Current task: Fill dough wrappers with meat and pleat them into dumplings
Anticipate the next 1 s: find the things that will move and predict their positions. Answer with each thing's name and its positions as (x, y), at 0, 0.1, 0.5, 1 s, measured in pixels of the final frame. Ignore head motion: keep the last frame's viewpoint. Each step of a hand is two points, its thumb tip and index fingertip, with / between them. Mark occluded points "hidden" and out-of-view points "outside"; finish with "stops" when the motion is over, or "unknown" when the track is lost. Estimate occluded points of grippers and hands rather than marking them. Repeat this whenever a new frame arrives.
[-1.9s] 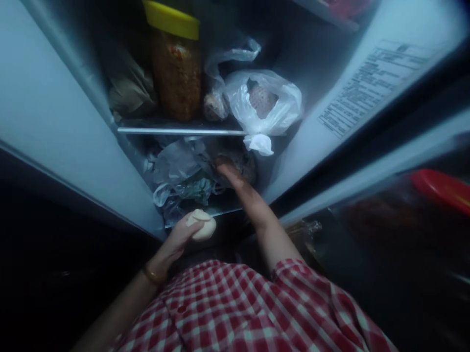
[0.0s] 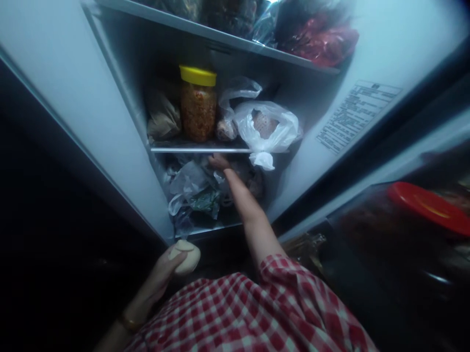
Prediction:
stack of pale dough wrappers: (186, 257) (184, 257) (181, 264) (182, 275)
left hand: (189, 251)/(187, 245) (187, 253)/(186, 246) (186, 256)/(185, 250) (187, 268)/(188, 260)
right hand: (208, 154)/(210, 151) (214, 165)/(215, 162) (224, 205)/(223, 194) (224, 203)/(222, 195)

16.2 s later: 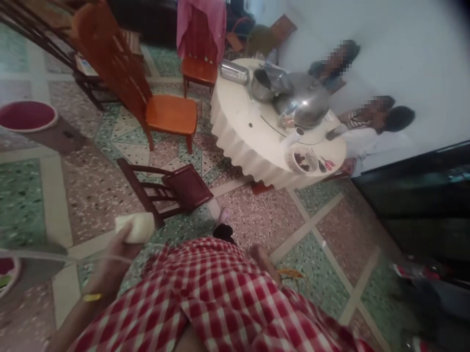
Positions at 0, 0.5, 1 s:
stack of pale dough wrappers: (137, 228) (231, 140) (236, 109)
left hand: (136, 219)/(144, 212) (228, 136)/(233, 130) (236, 106)/(239, 104)
right hand: (257, 233)/(255, 232) (284, 183)/(281, 185) unknown

